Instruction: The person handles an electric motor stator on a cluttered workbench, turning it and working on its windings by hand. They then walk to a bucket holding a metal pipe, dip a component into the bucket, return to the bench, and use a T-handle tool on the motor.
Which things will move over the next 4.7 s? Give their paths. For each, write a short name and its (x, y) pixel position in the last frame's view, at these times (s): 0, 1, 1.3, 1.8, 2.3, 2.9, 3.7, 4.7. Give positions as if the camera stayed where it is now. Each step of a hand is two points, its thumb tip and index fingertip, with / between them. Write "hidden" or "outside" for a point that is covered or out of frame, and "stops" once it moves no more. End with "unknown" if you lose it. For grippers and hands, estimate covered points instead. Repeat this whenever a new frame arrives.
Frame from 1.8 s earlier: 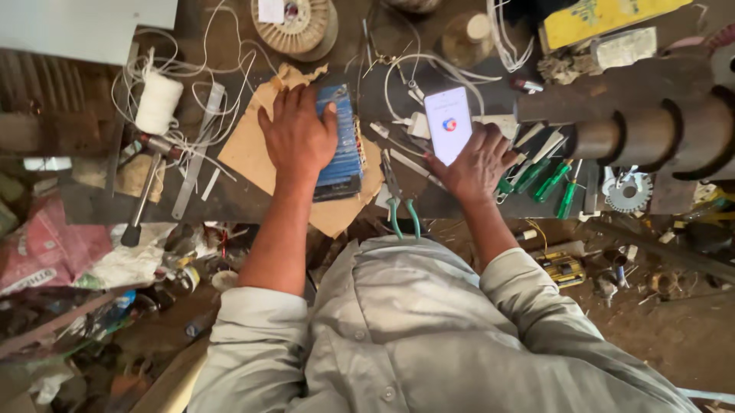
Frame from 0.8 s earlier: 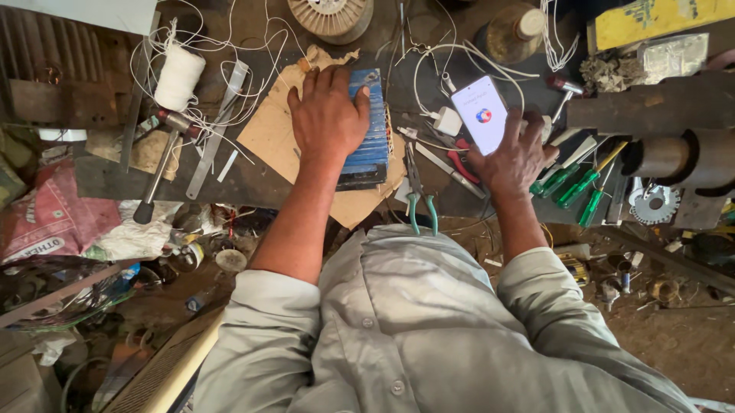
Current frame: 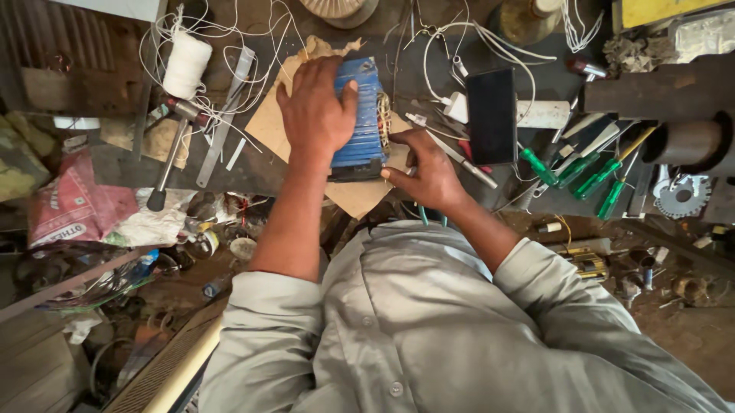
blue finned motor stator: (354, 119) (370, 65) (378, 17) outside (253, 51) (278, 87) (263, 85) (242, 88)
left hand: (353, 85)/(337, 58) (369, 52)/(347, 22) outside outside (225, 17)/(209, 3) (245, 47)/(234, 34) (249, 46)/(214, 30) (232, 47)/(196, 34)
right hand: (385, 175)/(391, 137) (395, 127)/(398, 84) (407, 91)/(409, 43) (435, 57)/(440, 37) (350, 96)/(373, 66) (377, 120)/(400, 93) (345, 138)/(351, 114) (286, 104)/(286, 107)

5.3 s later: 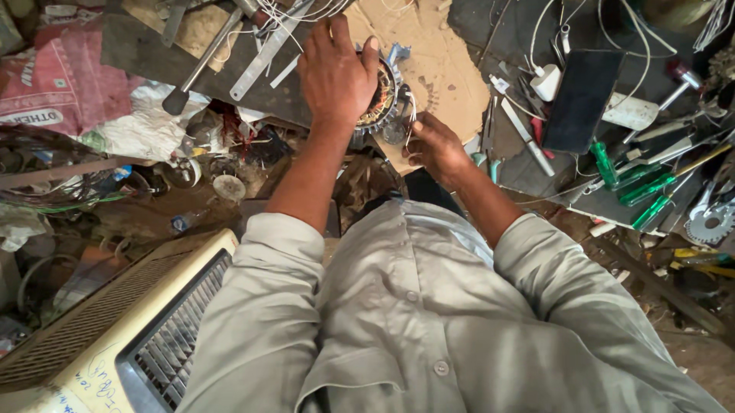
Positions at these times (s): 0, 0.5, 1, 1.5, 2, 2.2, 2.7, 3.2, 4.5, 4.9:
blue finned motor stator: (373, 94) (373, 92) (376, 91) (386, 88) (388, 88) (389, 86) (388, 69) (390, 102) (427, 136) (433, 119)
left hand: (374, 41)/(336, 13) (374, 38)/(338, 10) (377, 36)/(344, 10) (388, 38)/(358, 15) (388, 37)/(359, 10) (388, 34)/(361, 10) (387, 18)/outside (374, 96)/(334, 78) (439, 103)/(410, 114) (442, 106)/(414, 101)
right hand: (412, 118)/(402, 120) (404, 121)/(403, 119) (416, 101)/(421, 82) (417, 97)/(418, 88) (424, 97)/(421, 85) (422, 94)/(422, 84) (414, 76)/(417, 69) (453, 117)/(456, 97) (514, 192)/(516, 184) (470, 121)/(469, 115)

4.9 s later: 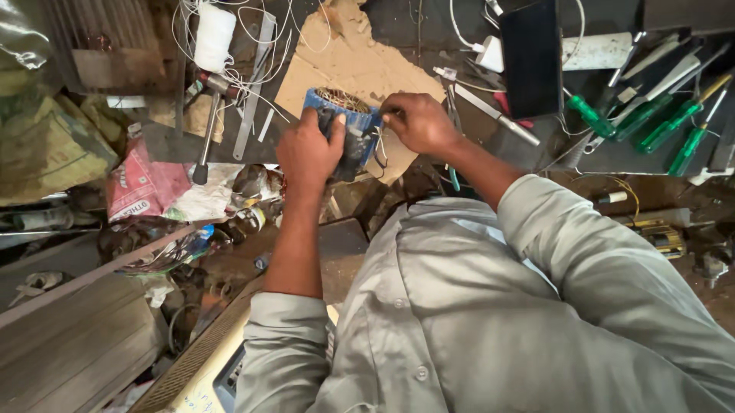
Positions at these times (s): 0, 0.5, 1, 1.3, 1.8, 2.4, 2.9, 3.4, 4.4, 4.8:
blue finned motor stator: (342, 131) (340, 112) (338, 114) (337, 117) (333, 122) (330, 128) (324, 129) (326, 128) (330, 129) (334, 127)
left hand: (342, 117)/(317, 121) (338, 94)/(318, 105) (339, 92)/(321, 99) (337, 88)/(317, 93) (342, 90)/(320, 96) (343, 111)/(322, 112) (344, 117)/(322, 124) (345, 120)/(323, 126) (342, 104)/(322, 109) (336, 96)/(317, 104)
right hand: (386, 120)/(385, 114) (380, 115)/(383, 110) (381, 113)/(381, 110) (375, 107)/(380, 108) (377, 106)/(384, 104) (575, 123)/(582, 112) (733, 130)/outside (712, 135)/outside (379, 116)/(382, 115) (372, 108)/(376, 107)

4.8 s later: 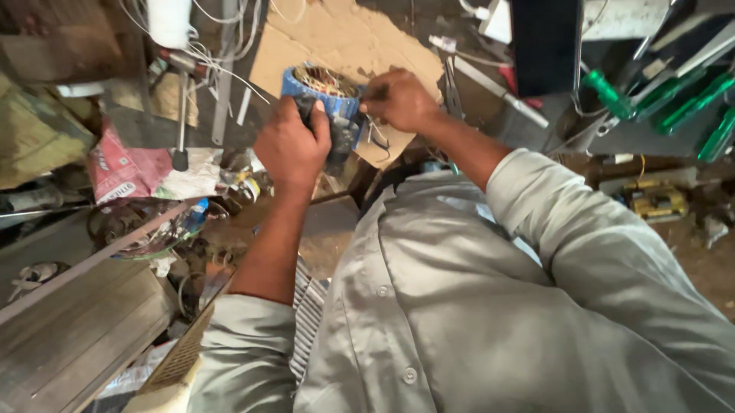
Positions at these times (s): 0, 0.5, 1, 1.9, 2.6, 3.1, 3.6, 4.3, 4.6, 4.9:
blue finned motor stator: (324, 108) (317, 101) (314, 84) (255, 27) (255, 27) hidden hidden hidden hidden hidden
left hand: (318, 102)/(298, 110) (318, 120)/(296, 125) (304, 154)/(282, 157) (288, 170)/(261, 162) (631, 287)/(647, 259) outside outside outside outside outside
right hand: (360, 108)/(365, 106) (426, 143)/(432, 131) (457, 237)/(470, 223) (502, 325)/(504, 326) (640, 383)/(635, 381) (641, 397)/(624, 391) outside outside outside outside

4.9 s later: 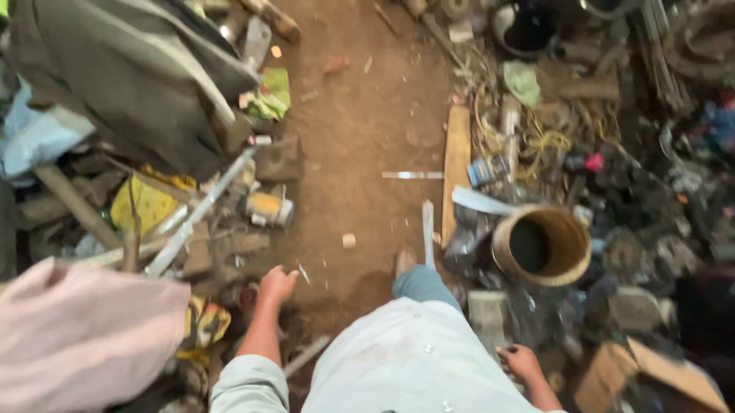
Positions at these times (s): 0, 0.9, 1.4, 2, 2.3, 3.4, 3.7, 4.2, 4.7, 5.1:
left hand: (299, 267)/(284, 263) (303, 49)/(291, 64) outside outside outside outside outside outside outside outside
right hand: (486, 338)/(491, 345) outside outside outside outside outside outside outside outside outside

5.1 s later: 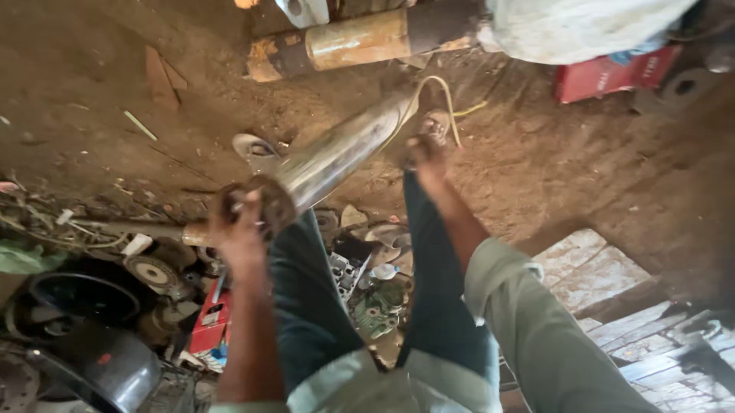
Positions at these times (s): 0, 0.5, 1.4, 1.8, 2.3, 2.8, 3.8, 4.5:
long steel cylindrical pump motor: (333, 155) (340, 189) (351, 261) (202, 252) outside outside outside outside
left hand: (253, 193)/(237, 186) (213, 234)/(207, 222) (158, 389)/(157, 354) outside/(45, 405) outside outside outside outside
right hand: (408, 134)/(406, 130) (406, 63)/(412, 72) (393, 82)/(375, 99) outside unknown

